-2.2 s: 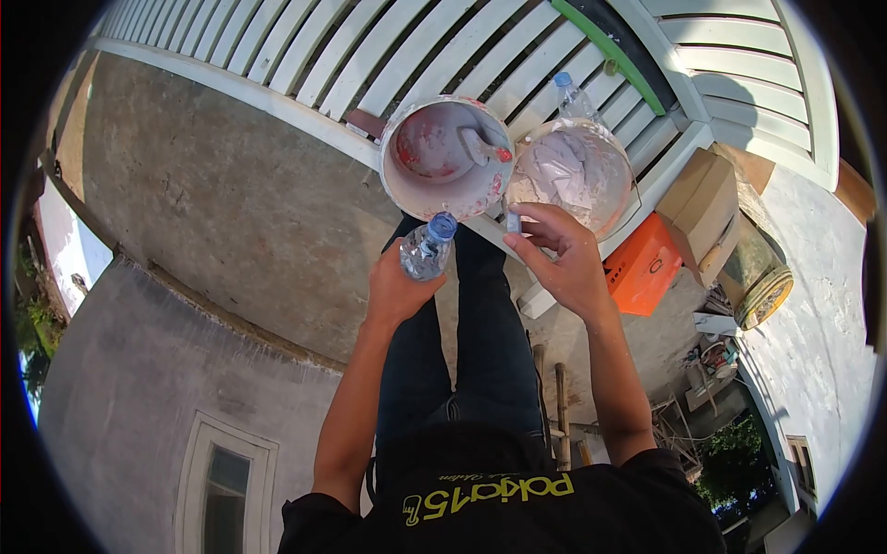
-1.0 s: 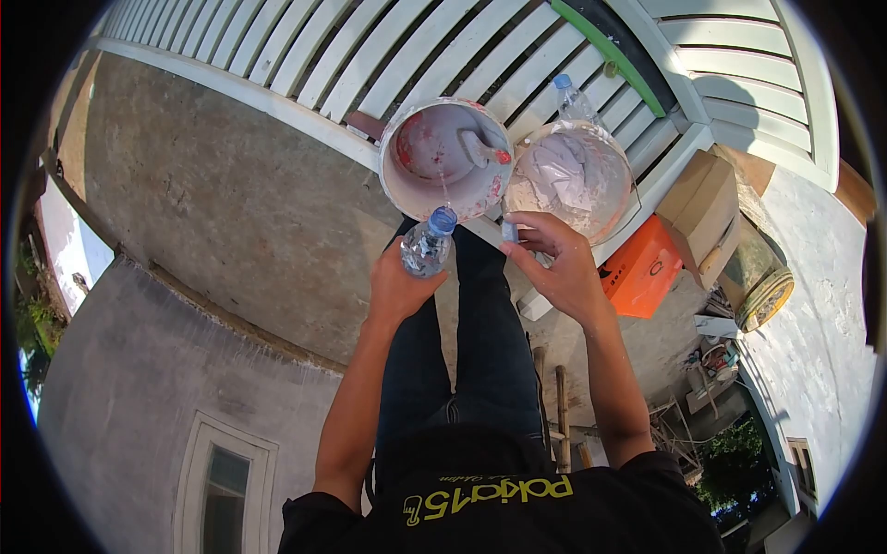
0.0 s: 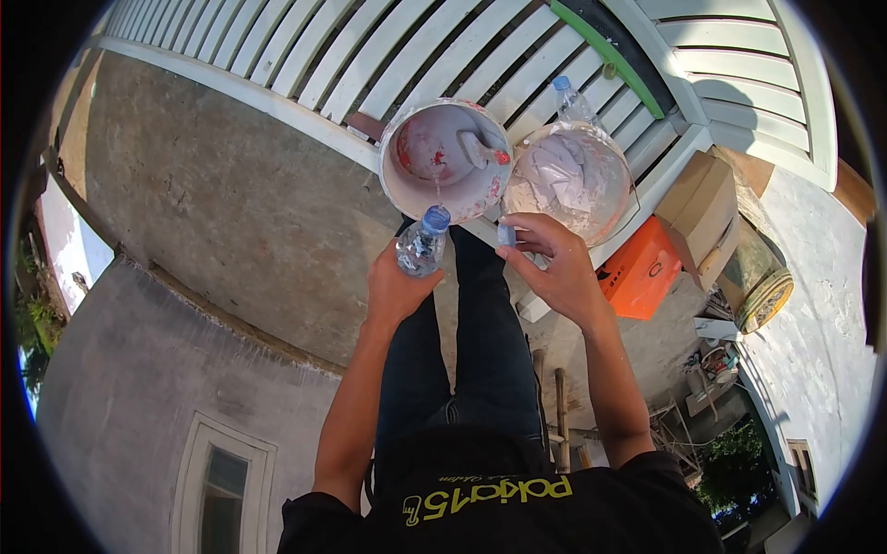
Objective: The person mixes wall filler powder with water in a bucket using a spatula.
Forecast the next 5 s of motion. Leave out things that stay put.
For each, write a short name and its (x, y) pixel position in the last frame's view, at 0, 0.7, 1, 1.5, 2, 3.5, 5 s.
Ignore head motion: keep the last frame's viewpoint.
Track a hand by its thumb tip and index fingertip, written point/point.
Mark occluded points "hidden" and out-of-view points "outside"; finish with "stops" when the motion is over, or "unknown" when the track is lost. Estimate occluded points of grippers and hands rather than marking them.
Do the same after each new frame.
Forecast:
clear plastic water bottle: (421, 247) (421, 244) (424, 243) (430, 253) (440, 283) (465, 306) (503, 285)
blue bottle cap: (506, 235) (499, 236) (502, 238) (502, 236) (486, 282) (518, 316) (574, 276)
left hand: (438, 269)/(417, 246) (438, 268)/(418, 245) (441, 267)/(420, 244) (446, 273)/(427, 247) (450, 298)/(440, 263) (475, 319)/(473, 283) (514, 296)/(508, 263)
right hand: (503, 254)/(503, 219) (497, 256)/(501, 217) (500, 258)/(504, 219) (501, 255)/(504, 216) (497, 300)/(483, 278) (524, 335)/(521, 301) (558, 271)/(578, 295)

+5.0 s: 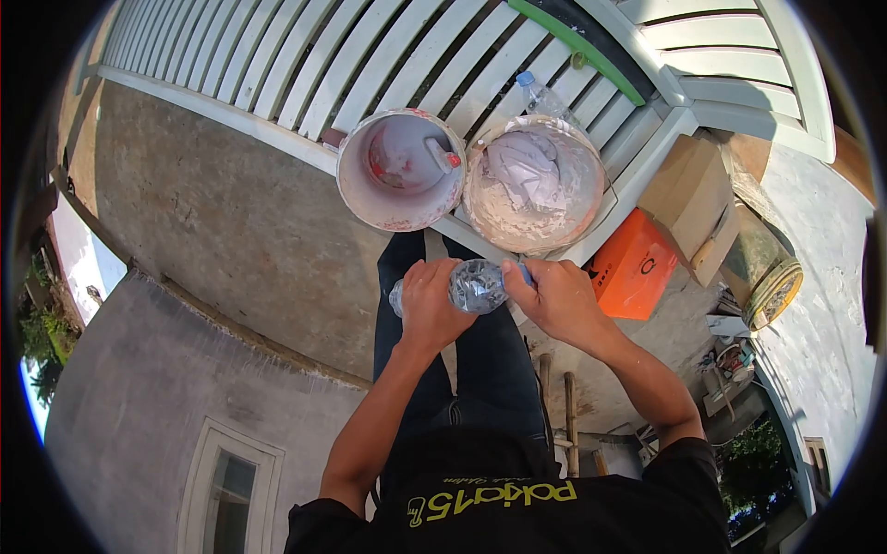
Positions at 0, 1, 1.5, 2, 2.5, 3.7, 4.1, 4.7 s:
clear plastic water bottle: (463, 288) (635, 108) (605, 97) (592, 97) (600, 96) stops
blue bottle cap: (525, 276) (681, 125) (650, 97) (638, 95) stops
red-handled spatula: (441, 155) (441, 155) (441, 155) (441, 155) (422, 143) (401, 133) (386, 179) (391, 186)
left hand: (474, 298)/(463, 265) (372, 231)/(334, 214) (371, 201)/(351, 185) (368, 199)/(347, 179) (360, 197)/(347, 179) stops
right hand: (502, 271)/(531, 295) (658, 109)/(673, 123) (624, 86)/(654, 95) (618, 79)/(654, 65) (434, 176)/(432, 165) (409, 163)/(412, 165) (391, 193)/(400, 192) (405, 210)/(405, 208)

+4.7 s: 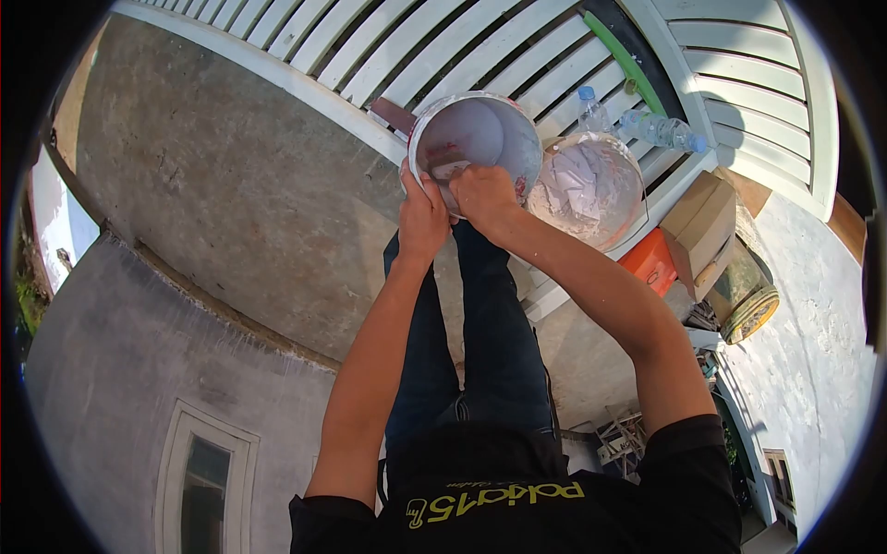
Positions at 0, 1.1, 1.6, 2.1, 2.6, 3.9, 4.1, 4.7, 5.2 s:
red-handled spatula: (452, 172) (465, 130) (463, 146) (452, 139) (447, 160) (463, 157) (446, 159) (460, 169) (473, 126)
right hand: (468, 199)/(467, 196) (475, 154)/(476, 153) (483, 172)/(474, 161) (483, 160)/(474, 146) (460, 188)/(464, 188) (464, 182)/(471, 187) (456, 177)/(460, 179) (474, 193)/(473, 191) (488, 151)/(488, 144)

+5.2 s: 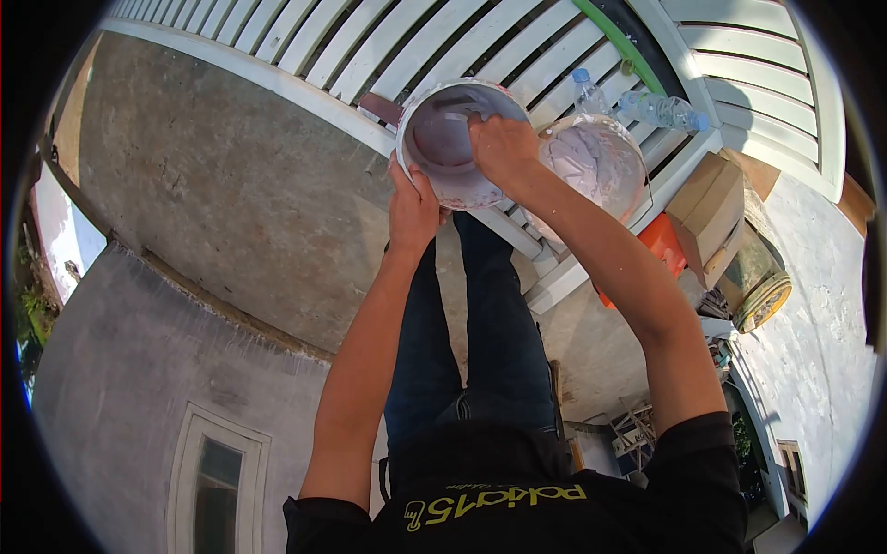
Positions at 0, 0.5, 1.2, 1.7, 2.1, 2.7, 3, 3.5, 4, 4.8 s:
clear plastic water bottle: (660, 111) (660, 111) (660, 111) (660, 111) (660, 111) (664, 113) (666, 117) (663, 210) (431, 294) (599, 68)
blue bottle cap: (700, 122) (700, 122) (700, 122) (700, 122) (700, 122) (703, 121) (707, 136) (744, 287) (447, 312) (596, 36)
red-handled spatula: (464, 115) (435, 143) (466, 167) (466, 171) (477, 165) (489, 163) stops
crumpled Le Minerale plastic bottle: (590, 100) (590, 100) (590, 100) (590, 100) (590, 100) (590, 100) (590, 100) (590, 100) (602, 107) (705, 150)
left hand: (419, 165)/(399, 152) (419, 165)/(409, 159) (427, 178)/(401, 151) (420, 171)/(387, 133) (420, 157)/(389, 135) (411, 153)/(389, 132) (415, 165)/(388, 151) (603, 270)/(622, 171) (474, 293)/(457, 254) (662, 122)/(629, 32)
right hand: (478, 138)/(479, 131) (440, 144)/(451, 152) (482, 189)/(483, 176) (492, 204)/(492, 182) (505, 196)/(505, 179) (695, 100)/(716, 110) (701, 116)/(709, 128) (714, 263)/(742, 254) (605, 121)/(614, 107) (715, 131)/(688, 120)

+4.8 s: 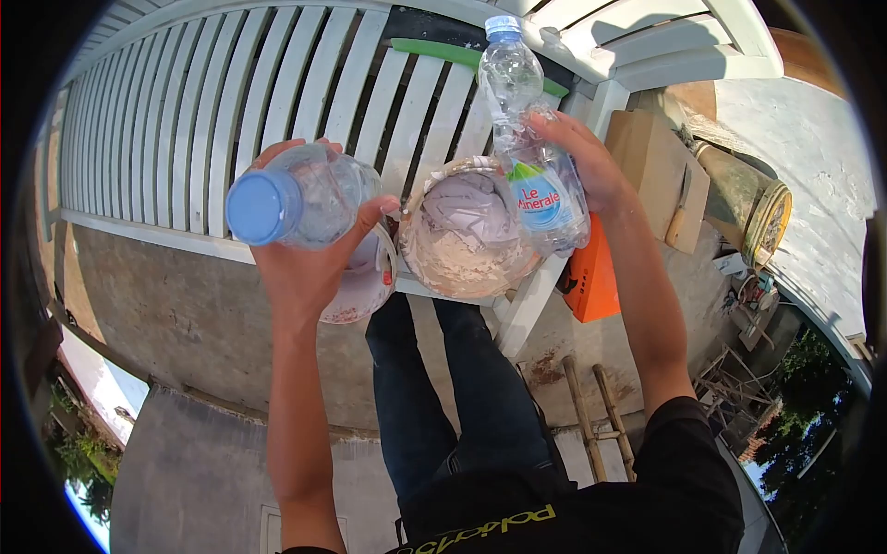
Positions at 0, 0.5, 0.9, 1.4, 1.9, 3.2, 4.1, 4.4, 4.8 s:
clear plastic water bottle: (319, 194) (378, 142) (373, 148) stops
blue bottle cap: (261, 208) (369, 136) (364, 149) stops
crumpled Le Minerale plastic bottle: (534, 150) (495, 239) (481, 250) (453, 321) (431, 362) (462, 373) (439, 370) (438, 345) (439, 346)
left hand: (394, 203)/(307, 146) (402, 158)/(371, 119) (400, 173)/(361, 124) (397, 263)/(384, 276) (372, 330)/(353, 350) (423, 409)/(423, 354) (407, 401)/(402, 358) (405, 391)/(390, 347) (412, 398)/(391, 345)
right hand: (536, 117)/(510, 122) (491, 245)/(484, 218) (477, 261)/(487, 225) (440, 343)/(445, 308) (438, 359)/(418, 341) (462, 405)/(448, 377) (479, 395)/(450, 340) (468, 356)/(466, 300) (477, 329)/(469, 292)

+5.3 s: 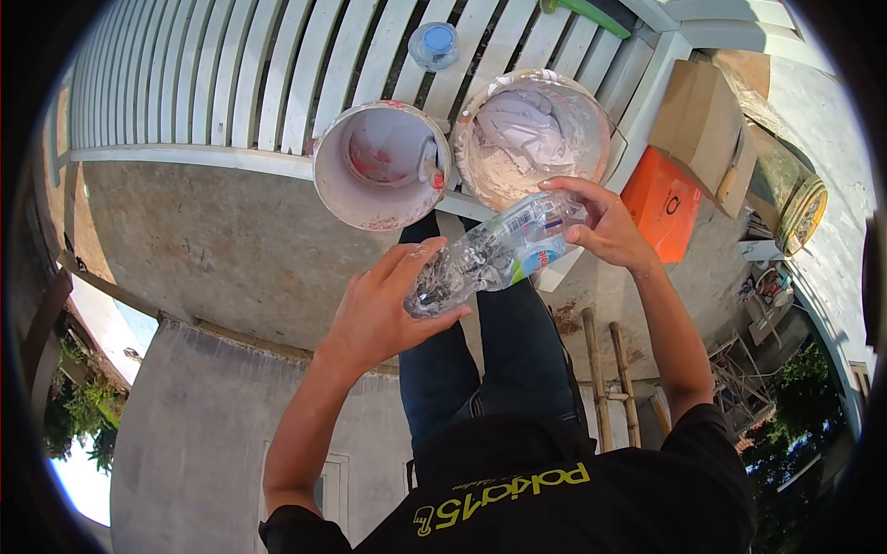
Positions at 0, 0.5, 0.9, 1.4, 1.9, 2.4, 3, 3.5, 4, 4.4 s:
clear plastic water bottle: (434, 47) (434, 47) (434, 47) (434, 47) (434, 45) (467, 176) (437, 243) (424, 230) (433, 232) (436, 228)
blue bottle cap: (438, 39) (438, 39) (438, 39) (438, 39) (421, 43) (428, 238) (369, 245) (346, 226) (359, 223) (300, 210)
crumpled Le Minerale plastic bottle: (492, 253) (482, 249) (612, 150) (602, 48) (579, 48) stops
left hand: (461, 316)/(441, 238) (457, 313)/(432, 232) (479, 236)/(448, 146) (461, 54)/(434, 5) (448, 49)/(420, 29) (475, 272)/(461, 144) (388, 247)/(361, 205) (363, 228)/(336, 201) (378, 234)/(364, 201) (310, 204)/(302, 190)
right hand: (562, 239)/(544, 182) (536, 251)/(541, 171) (596, 184)/(608, 130) (590, 40)/(608, 41) (591, 45)/(597, 27) (451, 215)/(393, 124) (418, 282)/(417, 232) (406, 268)/(415, 222) (422, 261)/(426, 219) (425, 258)/(434, 221)

